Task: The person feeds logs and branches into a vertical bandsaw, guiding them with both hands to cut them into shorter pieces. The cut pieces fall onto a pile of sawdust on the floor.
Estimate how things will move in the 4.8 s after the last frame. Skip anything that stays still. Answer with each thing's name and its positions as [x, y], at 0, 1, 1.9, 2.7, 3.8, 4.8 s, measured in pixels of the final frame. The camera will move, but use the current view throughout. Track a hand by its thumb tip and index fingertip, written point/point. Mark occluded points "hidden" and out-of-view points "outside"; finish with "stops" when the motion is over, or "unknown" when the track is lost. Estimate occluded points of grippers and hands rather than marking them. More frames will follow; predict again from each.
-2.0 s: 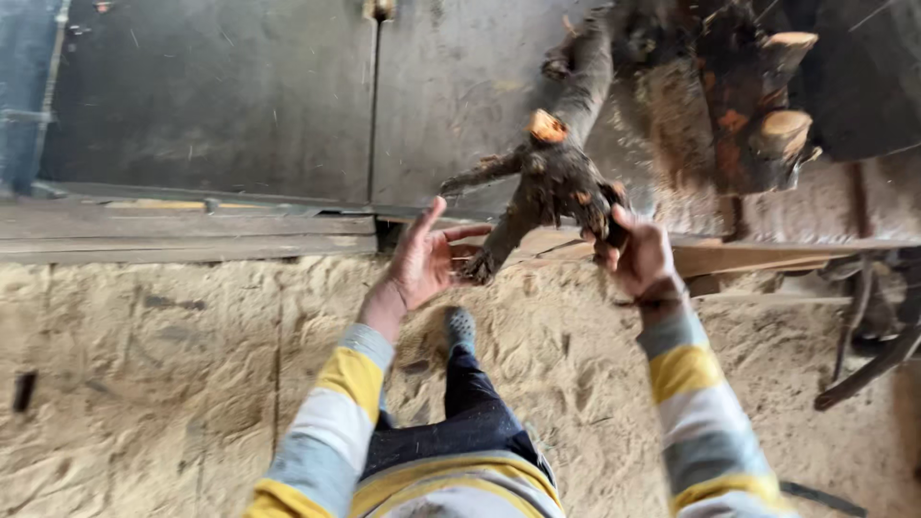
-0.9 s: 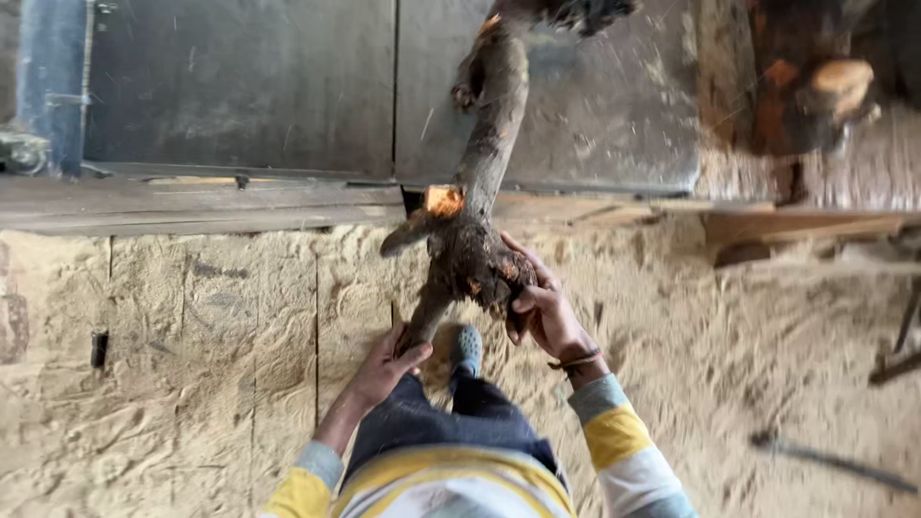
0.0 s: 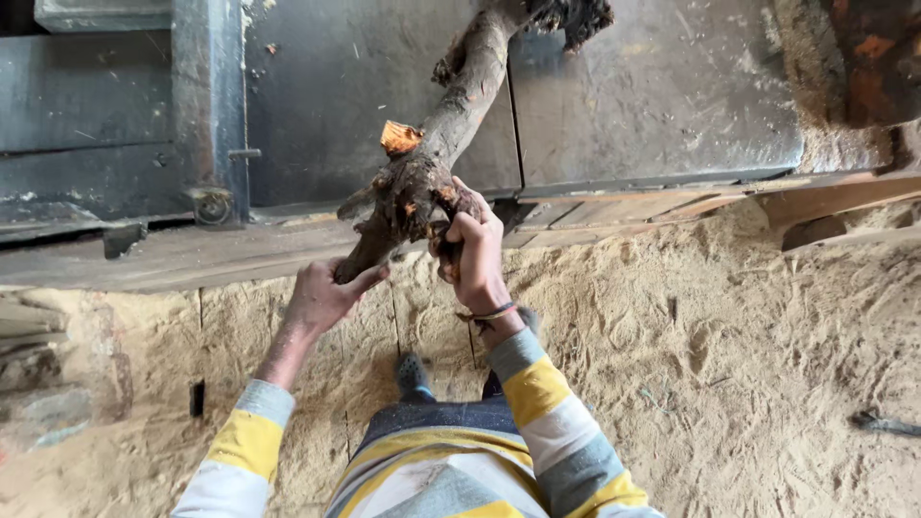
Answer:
gnarled forked branch: [439, 144] [434, 92] [496, 114] outside [535, 46] [535, 46]
dark log with orange patches: [878, 58] [878, 58] [878, 58] [878, 58] [878, 58] [875, 145]
left hand: [379, 274]/[361, 285] [390, 196]/[370, 218] [558, 219]/[507, 190] [478, 30]/[444, 21] outside [846, 255]/[785, 216]
right hand: [456, 225]/[451, 174] [476, 144]/[459, 128] [538, 196]/[559, 155] [531, 52]/[530, 37] [893, 370]/[863, 359] [815, 198]/[772, 198]

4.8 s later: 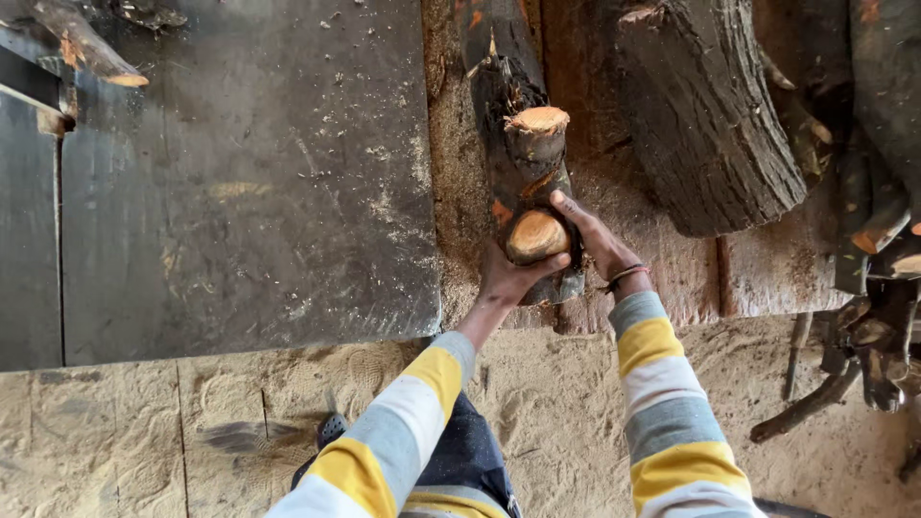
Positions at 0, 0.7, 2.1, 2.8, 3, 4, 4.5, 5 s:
dark log with orange patches: [518, 144] [320, 291] [77, 286] [91, 301] [52, 253] outside outside outside
left hand: [568, 252]/[538, 211] [316, 469]/[249, 386] [141, 377]/[173, 362] [138, 369]/[177, 354] [144, 363]/[177, 355] [126, 503]/[158, 492] [124, 455]/[151, 449] [104, 431]/[129, 430]
right hand: [562, 193]/[542, 192] [332, 388]/[307, 386] [231, 365]/[256, 329] [163, 353]/[241, 292] [114, 366]/[202, 294] [98, 509]/[180, 421] [62, 476]/[165, 387] [32, 482]/[142, 366]

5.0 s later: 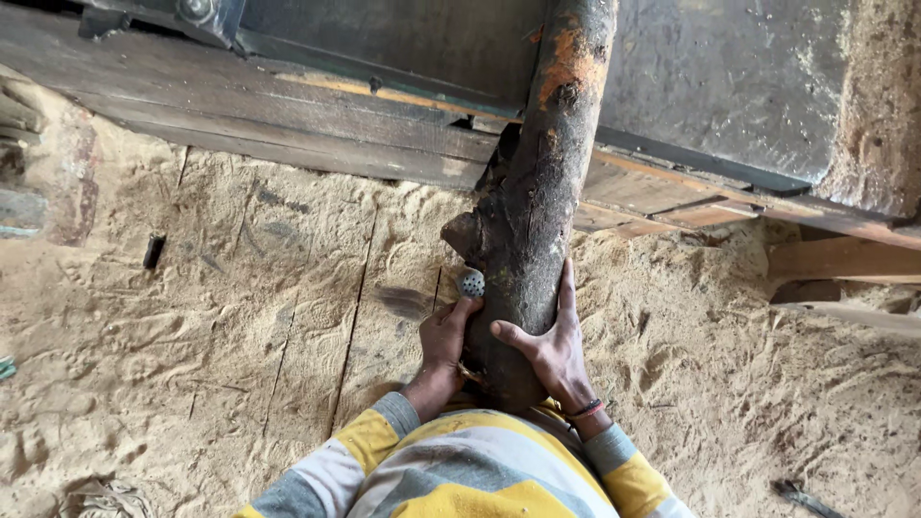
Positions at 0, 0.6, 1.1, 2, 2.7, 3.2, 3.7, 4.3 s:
dark log with orange patches: [547, 173] [549, 126] [557, 67] [547, 26] [562, 5] outside outside outside
left hand: [473, 299]/[478, 305] [472, 252]/[478, 256] [477, 184]/[483, 198] [483, 71]/[463, 83] [558, 102]/[492, 61] [574, 14]/outside outside [511, 76]/[488, 45]
right hand: [493, 330]/[572, 258] [493, 273]/[570, 207] [503, 196]/[584, 133] [519, 75]/[589, 23] [586, 3]/outside outside outside outside

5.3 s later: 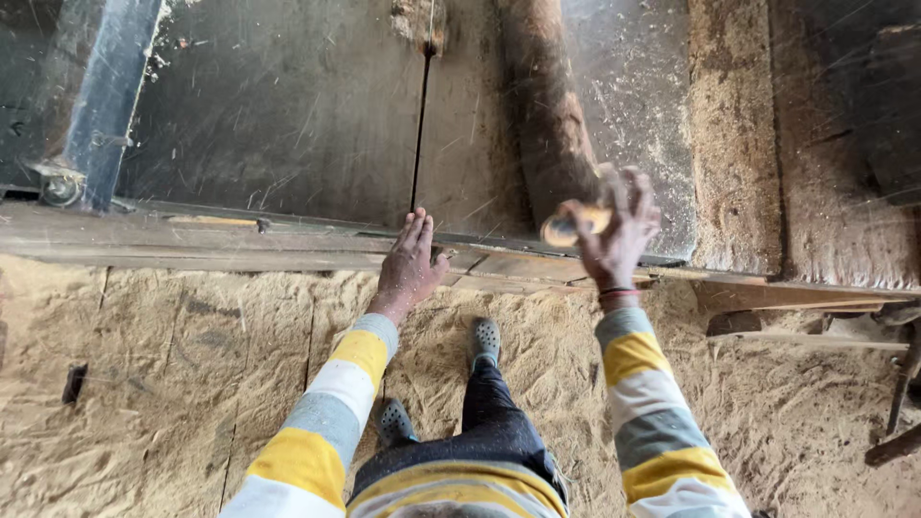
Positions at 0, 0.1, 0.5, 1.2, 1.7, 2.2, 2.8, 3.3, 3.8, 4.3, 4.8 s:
dark log with orange patches: [554, 115] [542, 99] [541, 46] [582, 74] [582, 74] [582, 74] [582, 74] [582, 74] [582, 74] hidden hidden
long sawn slab with bark: hidden hidden hidden hidden hidden hidden hidden hidden [766, 64] [728, 95] [657, 165]
left hand: [443, 252]/[425, 211] [445, 253]/[424, 212] [441, 254]/[427, 211] [534, 273]/[514, 226] [664, 308]/[645, 255] [662, 295]/[638, 251] [655, 281]/[633, 238] [657, 278]/[636, 235] [656, 300]/[644, 258] [695, 393]/[683, 346] [604, 368]/[556, 318]
right hand: [571, 207]/[608, 171] [534, 220]/[569, 184] [534, 149]/[564, 128] [621, 284]/[636, 251] [788, 241]/[784, 252] [823, 96]/[808, 102] outside/[837, 9] [870, 19]/[853, 40] [787, 99]/[821, 84] [688, 175]/[709, 124] [573, 268]/[626, 219]

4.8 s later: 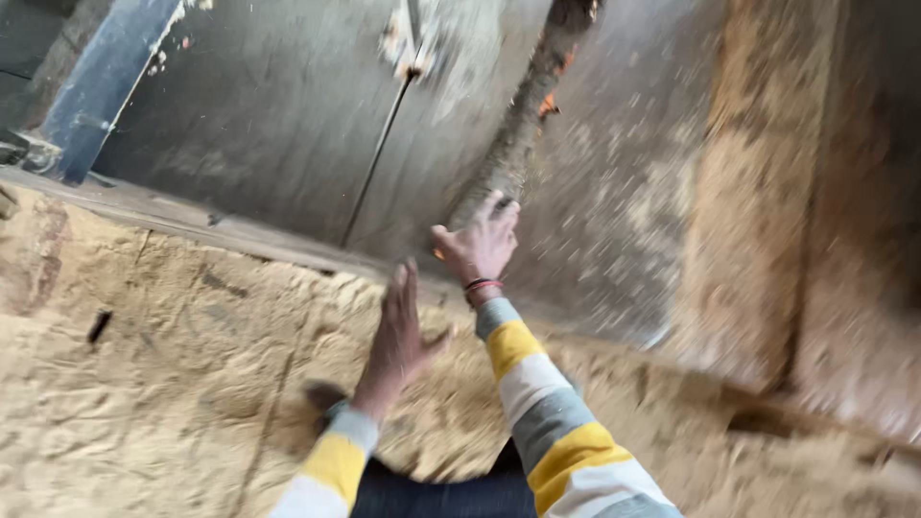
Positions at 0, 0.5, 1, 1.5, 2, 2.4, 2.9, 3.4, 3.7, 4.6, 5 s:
thick rough-barked log: [885, 144] [885, 144] [885, 144] [885, 144] outside outside [772, 134] [602, 108] [548, 88] [527, 65] [493, 51]
long sawn slab with bark: [518, 129] [392, 152] [305, 52] [378, 17] outside outside hidden hidden hidden hidden hidden
left hand: [452, 331]/[407, 271] [305, 294]/[277, 257] [365, 150]/[319, 112] [646, 316]/[648, 285] outside/[876, 313] outside/[913, 331] [764, 258]/[693, 224] [592, 208]/[525, 189] [524, 180]/[488, 175] [489, 145]/[447, 161] [430, 135]/[421, 145]
right hand: [442, 228]/[504, 189] [261, 273]/[347, 236] [388, 224]/[420, 197] [875, 305]/[882, 304] outside outside/[920, 266] [801, 236]/[886, 214] [599, 178]/[658, 159] [523, 155]/[603, 129] [547, 120]/[536, 135] [505, 111]/[507, 115]

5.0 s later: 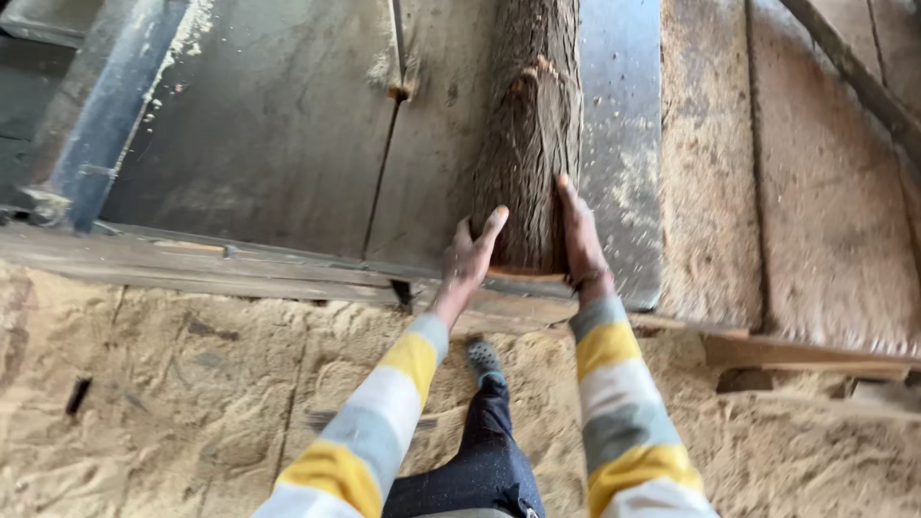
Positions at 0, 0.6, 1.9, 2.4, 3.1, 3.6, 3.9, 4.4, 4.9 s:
thick rough-barked log: [530, 129] [483, 133] [505, 193] [502, 221] [491, 258] [448, 420] [429, 485] [405, 460] [409, 459]
left hand: [498, 221]/[470, 222] [479, 212]/[438, 217] [500, 323]/[452, 291] [440, 280]/[458, 281] [431, 327]/[453, 326] outside outside outside outside/[373, 516]
right hand: [564, 189]/[552, 186] [530, 215]/[528, 216] [567, 311]/[545, 297] [558, 301]/[550, 293] [554, 344]/[527, 324] outside outside outside outside/[497, 517]

